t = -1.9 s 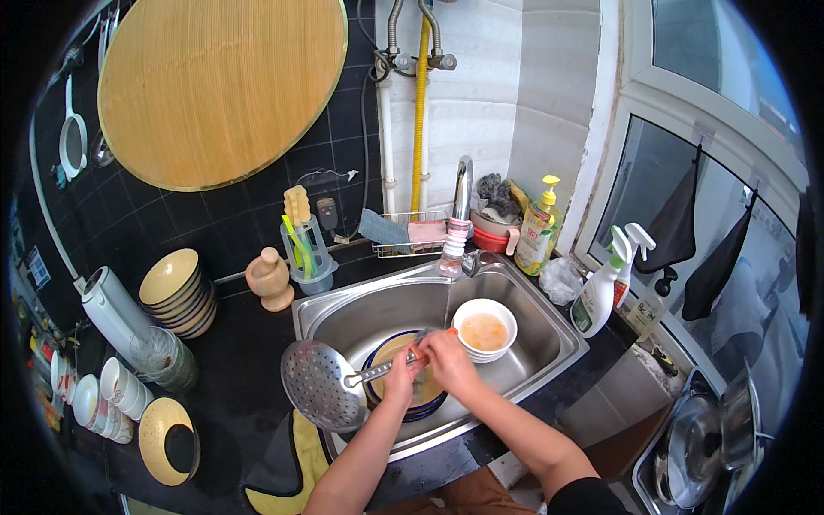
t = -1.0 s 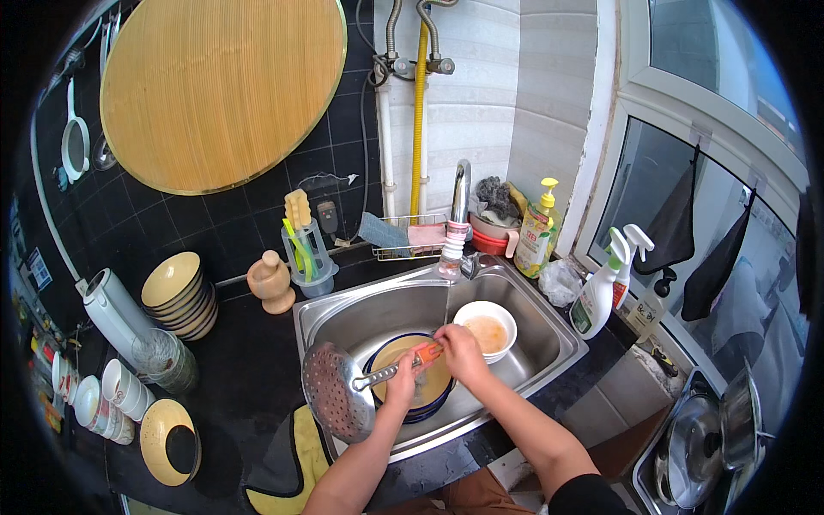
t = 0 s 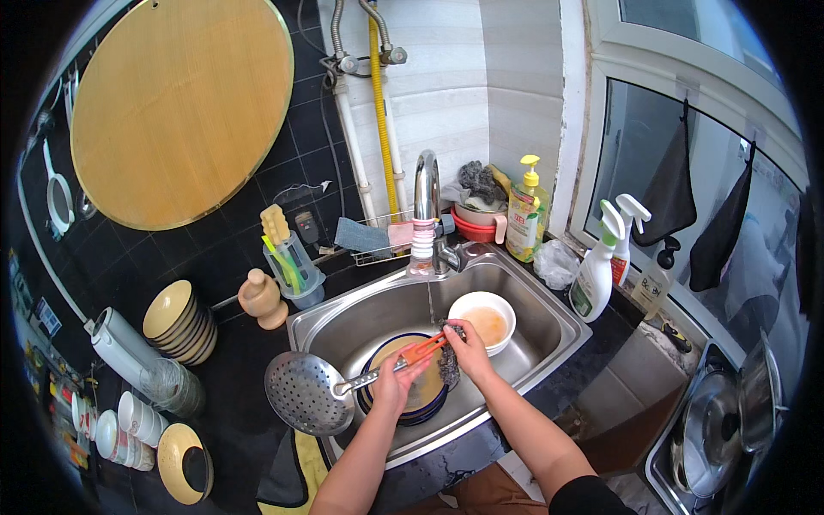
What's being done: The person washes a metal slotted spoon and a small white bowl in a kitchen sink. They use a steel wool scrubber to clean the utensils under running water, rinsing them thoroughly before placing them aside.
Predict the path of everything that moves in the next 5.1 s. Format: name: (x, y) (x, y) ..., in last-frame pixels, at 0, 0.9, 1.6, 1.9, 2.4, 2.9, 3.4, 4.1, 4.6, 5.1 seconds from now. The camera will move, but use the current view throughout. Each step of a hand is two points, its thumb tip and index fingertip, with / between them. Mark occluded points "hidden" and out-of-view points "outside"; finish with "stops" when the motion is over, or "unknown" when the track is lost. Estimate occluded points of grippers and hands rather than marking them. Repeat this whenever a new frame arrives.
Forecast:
metal slotted spoon with orange handle: (341, 389) (351, 393) (351, 389) (350, 392) (352, 390) (356, 390) (358, 392) (373, 361) stops
steel wool scrubber: (449, 360) (461, 368) (458, 332) (456, 316) (421, 339) (436, 326) (435, 324) (434, 314) (440, 305) (427, 318)
left hand: (395, 352)/(413, 345) (428, 379)/(435, 358) (402, 352)/(420, 348) (403, 351)/(414, 343) (402, 352)/(414, 346) (400, 350)/(410, 341) (401, 349)/(409, 339) (417, 323)/(422, 312) stops
right hand: (446, 329)/(447, 324) (459, 337)/(462, 347) (457, 325)/(459, 322) (448, 330)/(448, 319) (434, 348)/(428, 340) (438, 346)/(429, 337) (441, 341)/(431, 331) (445, 323)/(437, 312) (446, 320)/(439, 312) (439, 329)/(430, 322)

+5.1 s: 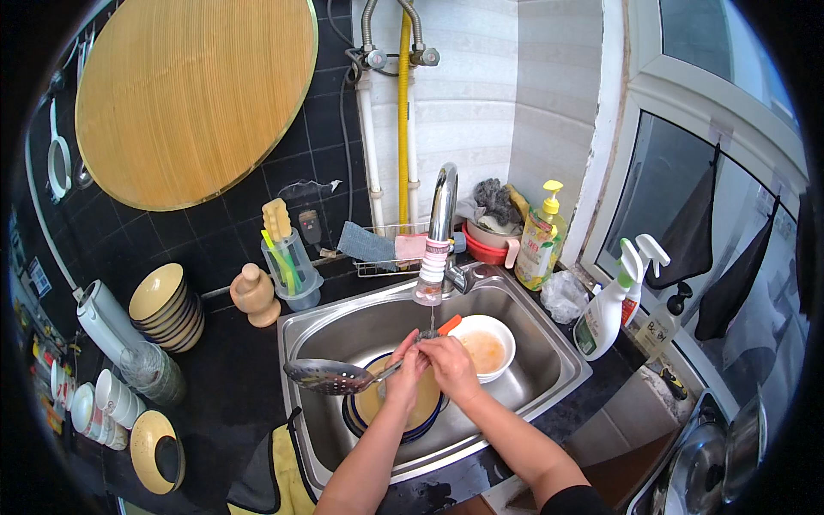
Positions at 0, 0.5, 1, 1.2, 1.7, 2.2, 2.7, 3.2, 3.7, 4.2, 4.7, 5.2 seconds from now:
steel wool scrubber: (426, 339) (456, 324) (426, 339) (426, 339) (426, 339) (464, 323) (464, 333) (464, 343) (468, 340) (473, 329) (466, 327) (431, 342)
right hand: (437, 352)/(428, 343) (454, 340)/(448, 331) (438, 351)/(431, 340) (450, 341)/(443, 330) (436, 347)/(430, 342) (460, 331)/(456, 325) (453, 337)/(448, 329) (466, 322)/(468, 314) (467, 323)/(469, 319) (469, 319)/(474, 315) (457, 325)/(463, 319) (435, 342)/(441, 336)

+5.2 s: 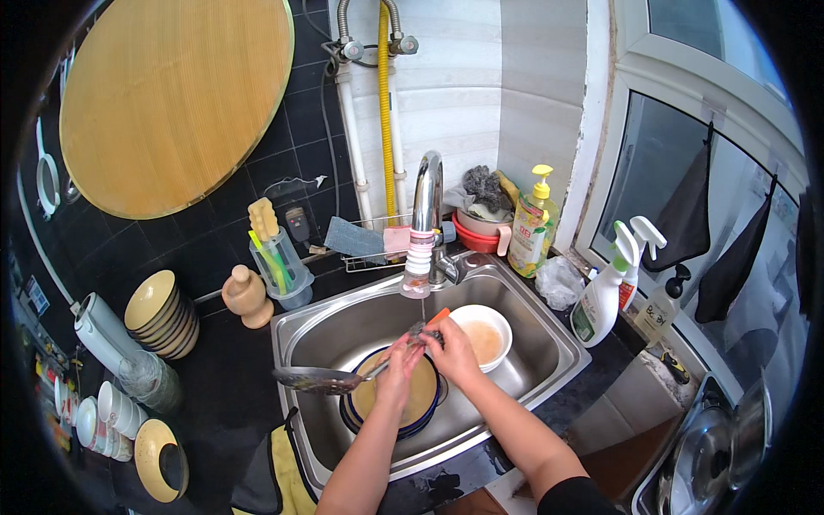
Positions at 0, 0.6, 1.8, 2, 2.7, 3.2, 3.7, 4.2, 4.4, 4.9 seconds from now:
steel wool scrubber: (426, 335) (425, 339) (417, 344) (418, 346) (416, 347) (434, 336) (416, 344) (410, 351) (467, 340) (460, 321)
right hand: (430, 335)/(436, 328) (429, 335)/(434, 330) (434, 336)/(433, 330) (434, 338)/(432, 332) (433, 346)/(427, 339) (441, 339)/(436, 333) (432, 338)/(432, 334) (422, 344)/(423, 339) (475, 311)/(473, 313) (451, 321)/(453, 316)

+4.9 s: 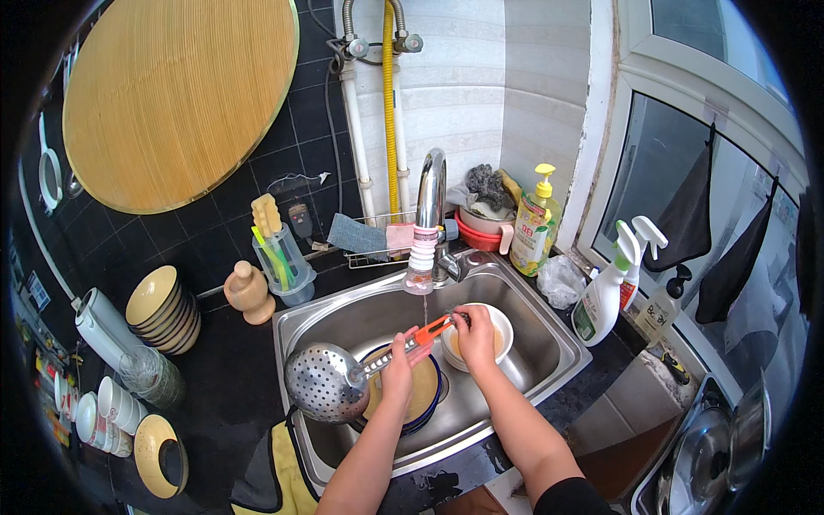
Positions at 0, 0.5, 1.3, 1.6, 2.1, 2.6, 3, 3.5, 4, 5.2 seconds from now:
steel wool scrubber: (460, 319) (409, 333) (458, 348) (456, 349) (455, 317) (420, 339) (414, 337) (436, 322) (411, 339) (474, 344)
left hand: (395, 333)/(415, 327) (387, 333)/(407, 328) (410, 335)/(417, 325) (403, 332)/(413, 332) (393, 331)/(406, 332) (399, 331)/(412, 332) (397, 335)/(409, 333) (397, 335)/(409, 334) (397, 333)/(407, 333) (395, 364)/(397, 373)
right hand: (451, 319)/(453, 314) (428, 334)/(428, 326) (453, 316)/(455, 318) (449, 318)/(454, 323) (450, 312)/(458, 303) (421, 338)/(427, 332) (427, 333)/(432, 333) (433, 329)/(438, 328) (424, 337)/(428, 336) (471, 313)/(465, 318)

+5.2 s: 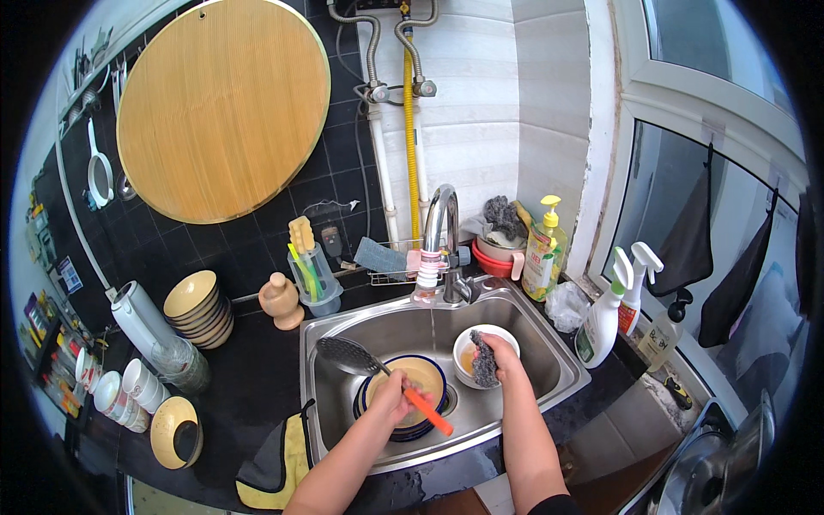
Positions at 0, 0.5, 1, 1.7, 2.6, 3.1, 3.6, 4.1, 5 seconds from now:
metal slotted spoon with orange handle: (376, 367) (416, 365) (449, 367) (453, 355) (468, 354) (467, 352) (466, 345) (467, 343) (466, 338)
steel wool scrubber: (483, 362) (472, 366) (483, 341) (490, 333) (440, 381) (466, 371) (436, 375) (441, 368) (441, 366)
left hand: (406, 372)/(408, 381) (423, 398)/(424, 406) (433, 393)/(430, 396) (419, 391)/(414, 387) (436, 395)/(433, 392) (437, 395)/(435, 391) (431, 387)/(429, 385) stops
right hand: (482, 333)/(476, 338) (464, 331)/(460, 346) (464, 334)/(478, 337) (484, 332)/(494, 324) (442, 377)/(445, 371) (460, 369)/(462, 366) (441, 373)/(444, 372) (445, 373)/(444, 373) (440, 360)/(443, 355)

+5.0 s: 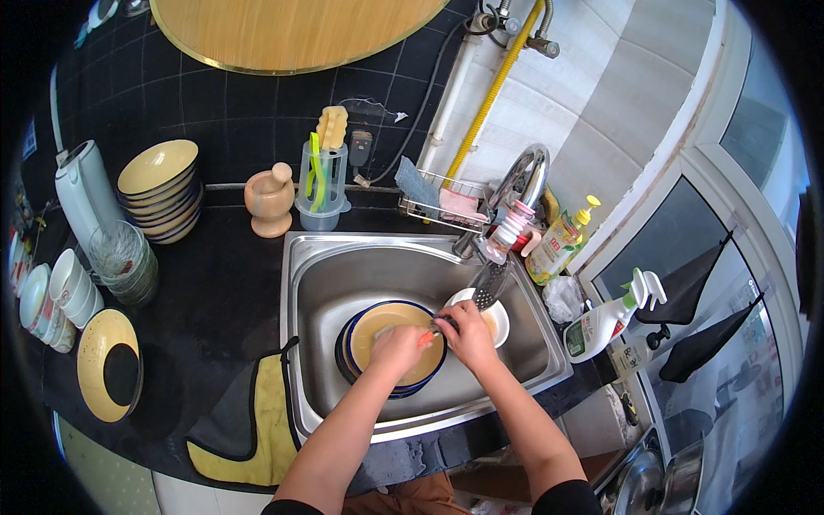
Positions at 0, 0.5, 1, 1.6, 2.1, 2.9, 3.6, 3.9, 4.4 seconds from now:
steel wool scrubber: (445, 323) (442, 330) (452, 329) (443, 332) (451, 330) (435, 330) (463, 331) (461, 331) (463, 361)
right hand: (447, 318)/(450, 312) (447, 333)/(451, 331) (453, 333)/(455, 331) (446, 336)/(446, 332) (451, 331)/(450, 328) (441, 332)/(442, 327) (473, 329)/(473, 323) (471, 327)/(472, 322) (482, 331)/(472, 328)

